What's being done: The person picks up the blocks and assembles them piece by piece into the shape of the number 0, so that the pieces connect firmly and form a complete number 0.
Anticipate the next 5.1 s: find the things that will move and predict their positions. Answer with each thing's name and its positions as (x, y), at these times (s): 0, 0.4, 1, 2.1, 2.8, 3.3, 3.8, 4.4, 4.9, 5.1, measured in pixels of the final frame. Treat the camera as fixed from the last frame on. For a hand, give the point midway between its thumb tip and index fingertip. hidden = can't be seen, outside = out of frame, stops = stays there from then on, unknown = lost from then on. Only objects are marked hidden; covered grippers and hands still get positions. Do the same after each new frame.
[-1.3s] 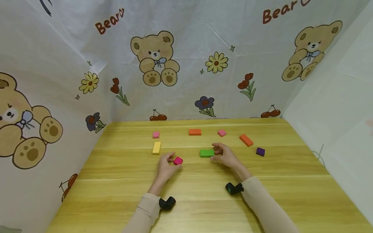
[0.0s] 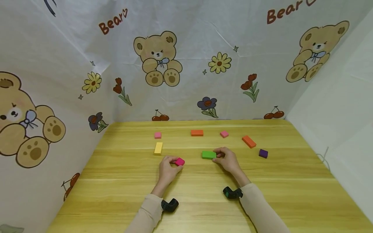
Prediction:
green rectangular block: (209, 155) (210, 156) (211, 165) (200, 193) stops
magenta square block: (180, 162) (179, 161) (178, 169) (180, 181) (181, 186) (183, 188) (185, 189) stops
left hand: (183, 164) (182, 163) (182, 170) (184, 183) (184, 188) (186, 190) (188, 192) stops
right hand: (216, 156) (218, 157) (218, 167) (208, 194) (207, 198) stops

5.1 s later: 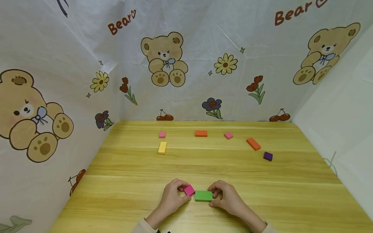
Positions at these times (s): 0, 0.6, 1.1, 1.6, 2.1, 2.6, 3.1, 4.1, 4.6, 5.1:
purple square block: (268, 156) (268, 156) (268, 156) (268, 156) (267, 156) (267, 157) (259, 159) (241, 171) (229, 180) (221, 187)
right hand: (211, 199) (218, 190) (263, 153) (272, 154) (272, 157) (272, 158) (263, 161) (245, 173) (232, 183) (224, 191)

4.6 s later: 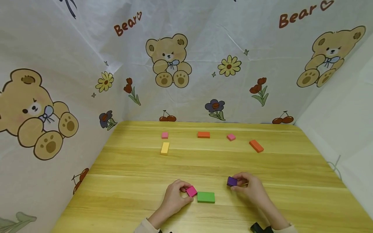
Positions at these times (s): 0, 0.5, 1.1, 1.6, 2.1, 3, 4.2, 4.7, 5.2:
purple square block: (232, 181) (224, 188) (220, 191) stops
right hand: (235, 185) (227, 192) (223, 194) (222, 195) (228, 190) (261, 142) (257, 146) stops

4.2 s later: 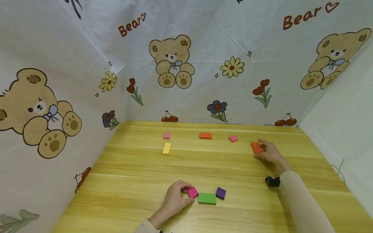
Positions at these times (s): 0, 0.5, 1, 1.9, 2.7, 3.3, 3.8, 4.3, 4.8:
orange rectangular block: (256, 148) (256, 148) (256, 148) (257, 150) (244, 155) (232, 166) (225, 173) (222, 176) (221, 178)
right hand: (259, 147) (260, 149) (261, 149) (260, 150) (248, 156) (236, 168) (229, 175) (226, 178) (225, 179)

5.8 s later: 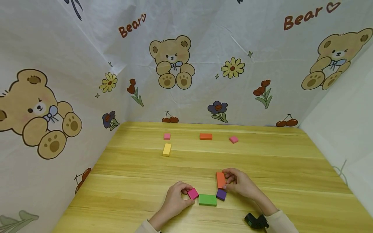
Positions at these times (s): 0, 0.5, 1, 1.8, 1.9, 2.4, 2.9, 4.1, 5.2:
right hand: (225, 179) (226, 178) (226, 183) (223, 188) stops

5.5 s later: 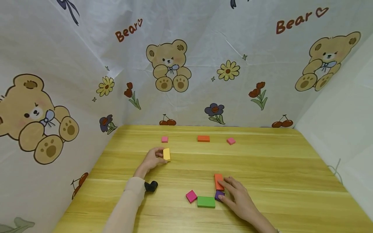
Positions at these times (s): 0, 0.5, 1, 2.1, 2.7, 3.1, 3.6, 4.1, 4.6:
yellow rectangular block: (167, 155) (172, 161) (179, 169) (189, 179) stops
left hand: (167, 156) (173, 162) (180, 170) (190, 181) stops

